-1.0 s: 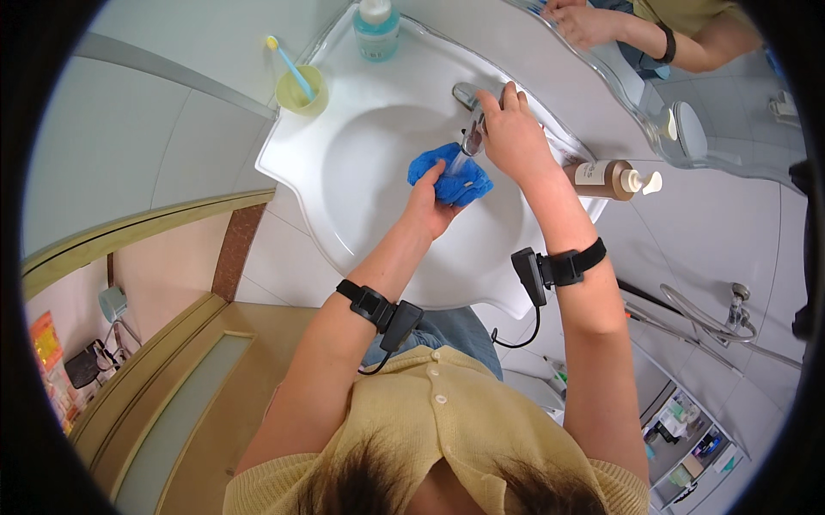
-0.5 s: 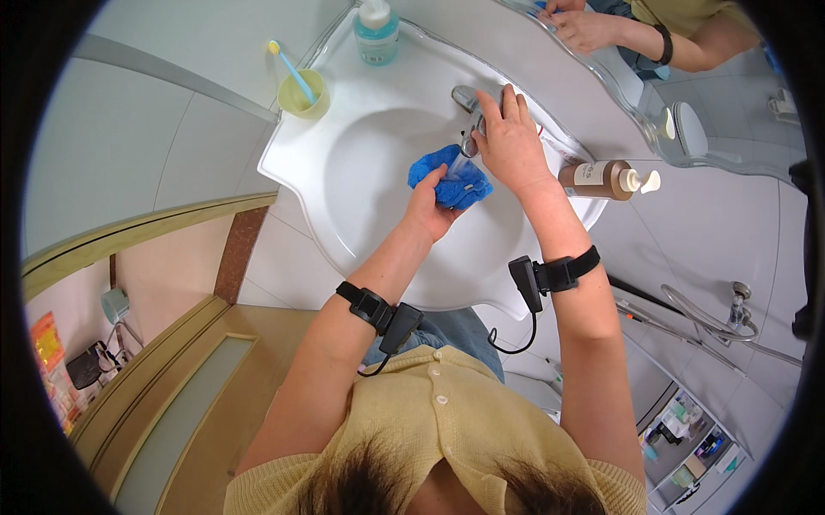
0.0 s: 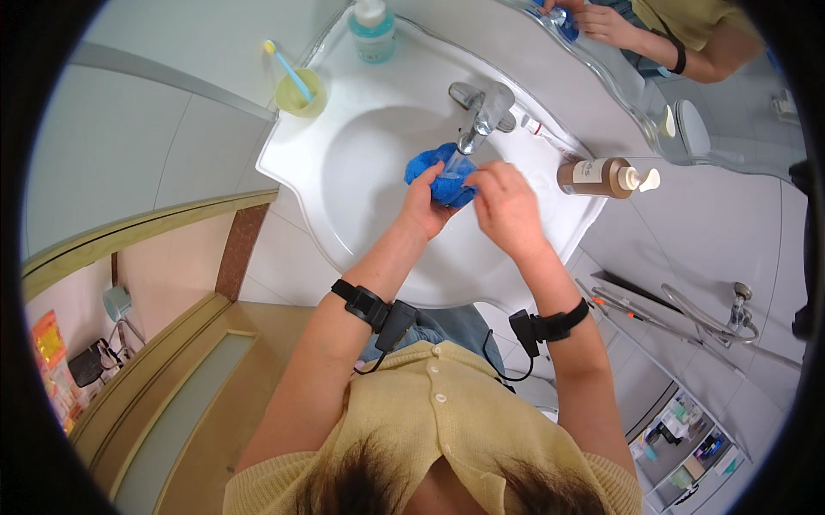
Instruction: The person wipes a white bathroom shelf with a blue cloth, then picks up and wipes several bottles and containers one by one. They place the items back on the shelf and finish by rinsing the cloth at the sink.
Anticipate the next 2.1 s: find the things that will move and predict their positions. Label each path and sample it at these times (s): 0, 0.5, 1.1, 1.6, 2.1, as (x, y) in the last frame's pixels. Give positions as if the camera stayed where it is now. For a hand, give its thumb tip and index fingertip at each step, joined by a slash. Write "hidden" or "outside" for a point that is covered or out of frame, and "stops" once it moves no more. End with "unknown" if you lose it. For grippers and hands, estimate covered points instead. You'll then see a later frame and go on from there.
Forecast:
blue cloth: (445, 176) (453, 185) (446, 181) (453, 192) (457, 170)
left hand: (439, 162)/(451, 162) (451, 172)/(448, 177) (434, 182)/(417, 164) (433, 182)/(435, 169) (454, 186)/(456, 179)
right hand: (481, 192)/(473, 168) (460, 171)/(459, 174) (457, 165)/(452, 165) (458, 180)/(449, 174) (471, 159)/(461, 159)

